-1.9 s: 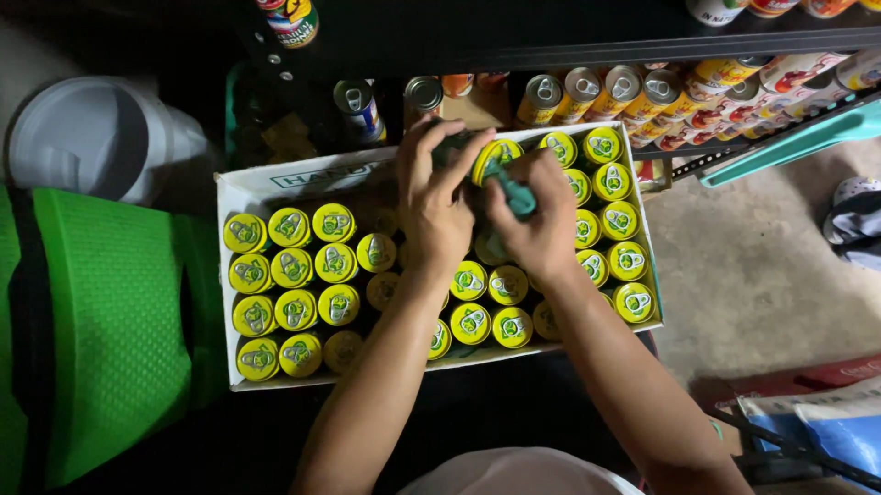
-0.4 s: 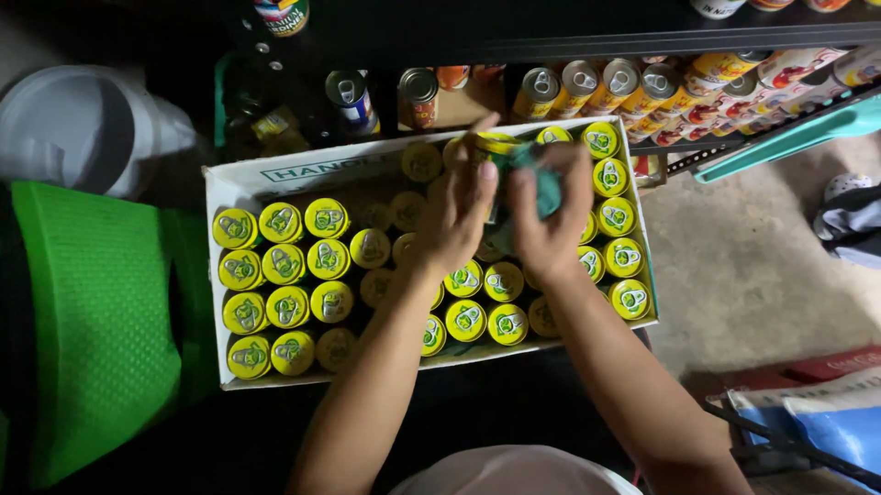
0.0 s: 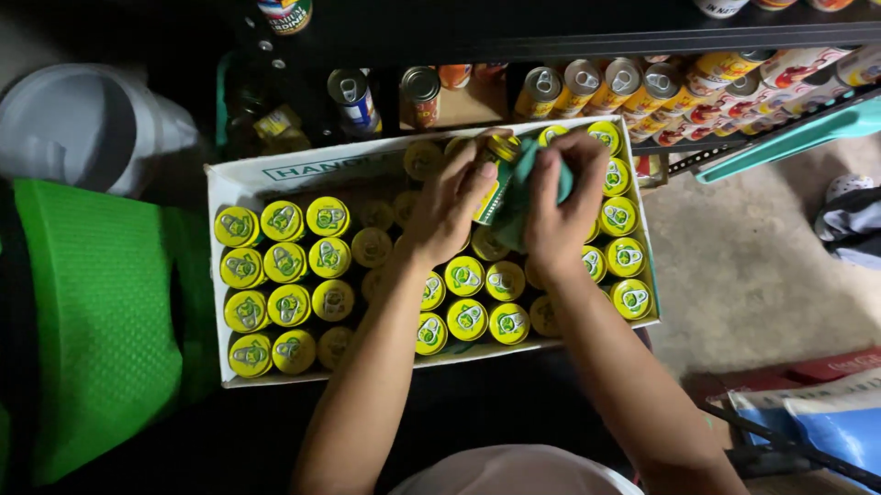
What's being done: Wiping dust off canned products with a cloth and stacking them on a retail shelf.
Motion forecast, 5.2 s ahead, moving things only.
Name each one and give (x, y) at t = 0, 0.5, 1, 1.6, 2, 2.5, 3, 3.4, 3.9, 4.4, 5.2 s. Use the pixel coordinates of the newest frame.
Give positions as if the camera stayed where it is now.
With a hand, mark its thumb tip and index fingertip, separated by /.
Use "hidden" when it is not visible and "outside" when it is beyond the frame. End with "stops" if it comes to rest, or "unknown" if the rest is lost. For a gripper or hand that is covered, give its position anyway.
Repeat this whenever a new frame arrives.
teal cleaning cloth: (529, 190) (498, 225) (502, 225) hidden hidden hidden hidden (498, 247) (477, 237) (527, 150) (491, 152)
green sardine can with yellow lid: (494, 179) (448, 156) (469, 162) (538, 38) outside outside outside stops
green sardine can with yellow lid: (423, 161) (423, 161) (423, 161) (423, 161) (423, 161) (423, 161) (423, 161) (423, 161) (423, 161) (419, 186) (395, 156)
left hand: (496, 168)/(503, 132) (428, 131)/(452, 117) (460, 134)/(450, 112) (544, 85)/outside outside (483, 5)/outside (428, 143)/(436, 133) (457, 203)/(450, 159) (441, 199)/(432, 161) (440, 199)/(408, 165) (338, 139)/(356, 129)
right hand: (552, 157)/(556, 152) (491, 181)/(494, 161) (492, 179)/(491, 157) (529, 107)/(575, 18) (478, 14)/outside (529, 19)/outside (514, 206)/(519, 189) (507, 266)/(519, 218) (473, 259)/(488, 231) (523, 155)/(547, 124) (496, 148)/(517, 118)

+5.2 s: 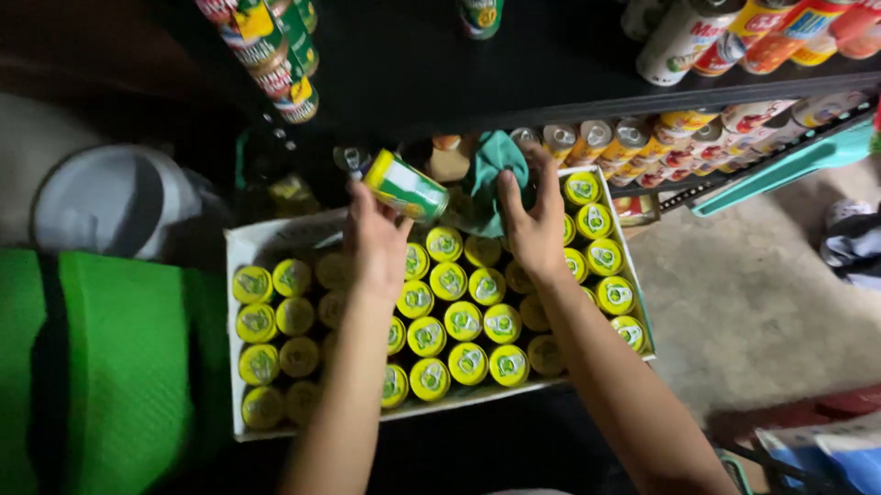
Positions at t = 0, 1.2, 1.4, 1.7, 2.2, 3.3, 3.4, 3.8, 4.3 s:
teal cleaning cloth: (496, 176) (486, 215) (455, 230) (482, 214) (506, 213) (500, 213) (457, 233) (487, 221) (480, 219)
green sardine can with yellow lid: (407, 188) (457, 214) (454, 193) (453, 208) (467, 217) (466, 222) (455, 202) (461, 214) (449, 228)
left hand: (354, 177)/(370, 169) (442, 188)/(463, 207) (427, 180)/(461, 192) (430, 186)/(452, 183) (448, 189)/(467, 183) (459, 198)/(477, 199) (428, 170)/(472, 187) (451, 201)/(464, 196) (451, 199)/(467, 195)
right hand: (500, 172)/(517, 144) (474, 216)/(484, 201) (448, 252)/(461, 238) (476, 215)/(485, 196) (499, 205)/(511, 191) (488, 212)/(506, 204) (444, 259)/(475, 254) (484, 218)/(503, 206) (479, 216)/(500, 198)

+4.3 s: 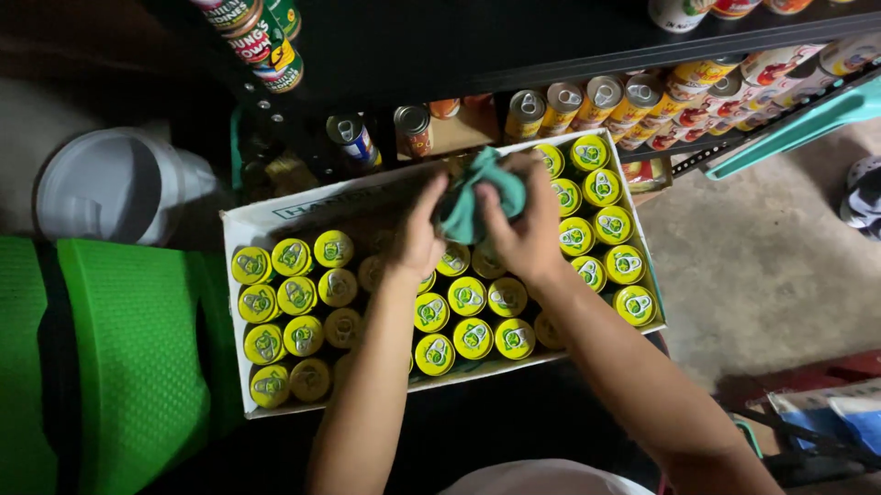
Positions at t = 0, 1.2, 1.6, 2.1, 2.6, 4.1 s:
green sardine can with yellow lid: (449, 206) (430, 164) (404, 155) (455, 190) (454, 188) (446, 172)
left hand: (450, 176)/(466, 172) (443, 174)/(451, 150) (434, 167)/(393, 122) (455, 202)/(469, 165) (461, 190)/(475, 158) (454, 206)/(427, 139)
right hand: (479, 192)/(500, 173) (479, 179)/(487, 171) (469, 201)/(477, 183) (480, 181)/(486, 169) (474, 193)/(480, 179) (489, 181)/(493, 179)

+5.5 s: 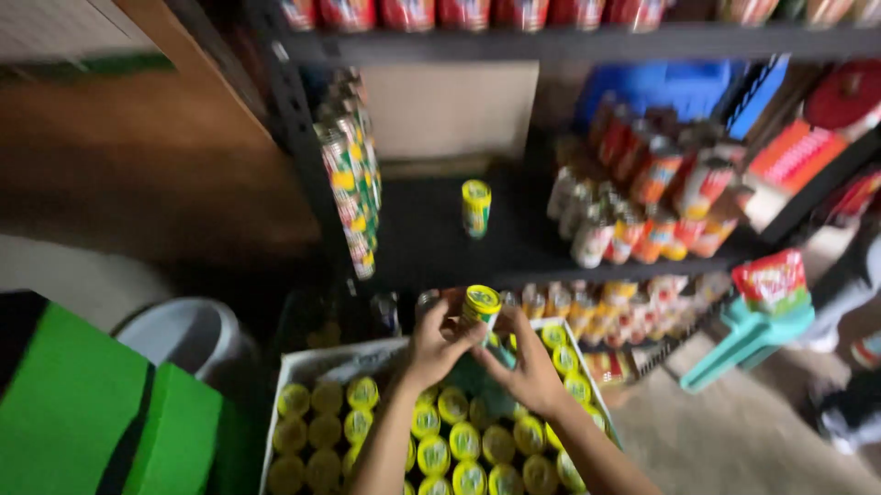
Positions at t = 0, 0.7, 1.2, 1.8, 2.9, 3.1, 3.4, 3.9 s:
teal cleaning cloth: (491, 374) hidden hidden hidden (465, 395) (464, 395) (469, 394) (478, 398)
green sardine can with yellow lid: (479, 311) (449, 214) (458, 207) (470, 213) stops
left hand: (481, 331)/(476, 296) (452, 225)/(432, 199) (449, 241)/(438, 228) (426, 349)/(426, 345) (431, 381)/(419, 403) (432, 382)/(421, 417) (429, 403)/(422, 426) (431, 384)/(429, 381)
right hand: (479, 353)/(489, 310) (459, 239)/(468, 214) (455, 247)/(462, 213) (450, 390)/(450, 375) (466, 394)/(471, 374) (466, 395)/(471, 375) (471, 396)/(473, 377) (481, 401)/(487, 384)

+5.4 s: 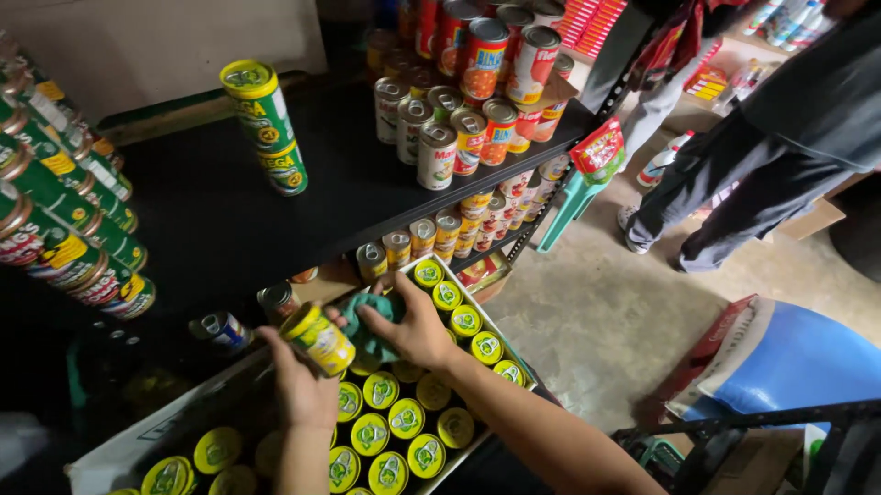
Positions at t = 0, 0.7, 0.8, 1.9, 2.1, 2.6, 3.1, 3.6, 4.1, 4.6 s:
teal cleaning cloth: (369, 319) (315, 309) (313, 319) (349, 318) (354, 341) (387, 344) (429, 361) (523, 365) (553, 375) (579, 405)
green sardine can with yellow lid: (318, 340) (315, 357) (312, 356) (344, 328) (352, 317) (374, 352) (404, 329) (500, 312) (520, 322) (514, 344)
left hand: (257, 333)/(318, 305) (266, 330)/(320, 324) (279, 325)/(329, 318) (327, 316)/(360, 311) (318, 312)/(374, 325) (355, 319)/(397, 315) (390, 320)/(425, 303) (463, 293)/(506, 275) (483, 312)/(545, 317) (490, 340)/(514, 305)
right hand: (364, 316)/(375, 296) (318, 354)/(311, 336) (308, 329)/(302, 306) (345, 322)/(346, 308) (355, 386)/(338, 366) (388, 364)/(387, 335) (432, 373)/(432, 354) (521, 377)/(526, 351) (557, 401)/(562, 366) (573, 408)/(578, 377)

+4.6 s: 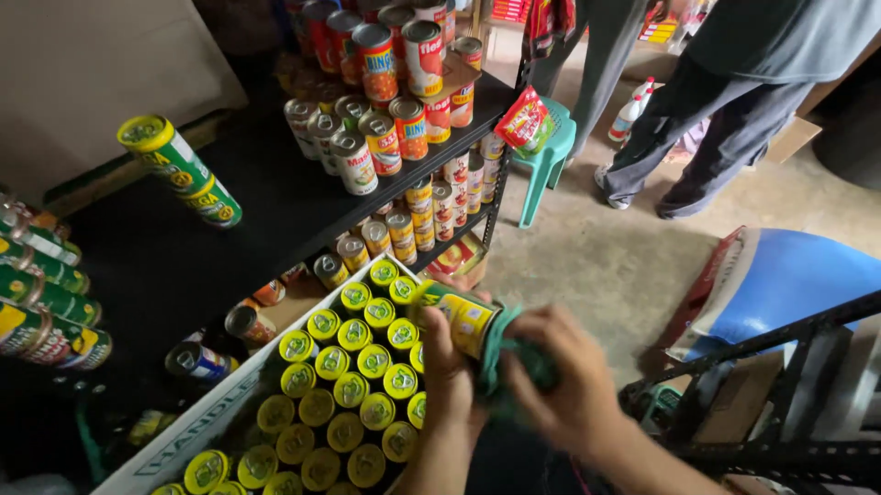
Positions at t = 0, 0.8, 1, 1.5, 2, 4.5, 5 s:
teal cleaning cloth: (512, 360) (504, 330) (484, 348) (473, 330) (457, 325) (397, 333) (396, 326)
green sardine can with yellow lid: (456, 318) (448, 319) (439, 312) (430, 327) (376, 292) (121, 97) (121, 97)
left hand: (427, 318)/(454, 282) (490, 338)/(466, 279) (461, 327)/(445, 279) (449, 338)/(447, 285) (412, 304)/(363, 267) (185, 247)/(132, 245) (348, 370)/(317, 344)
right hand: (510, 365)/(506, 335) (497, 330)/(495, 305) (479, 362)/(470, 334) (467, 327)/(460, 304) (466, 303)/(473, 289) (412, 356)/(403, 345) (409, 361)/(397, 332)

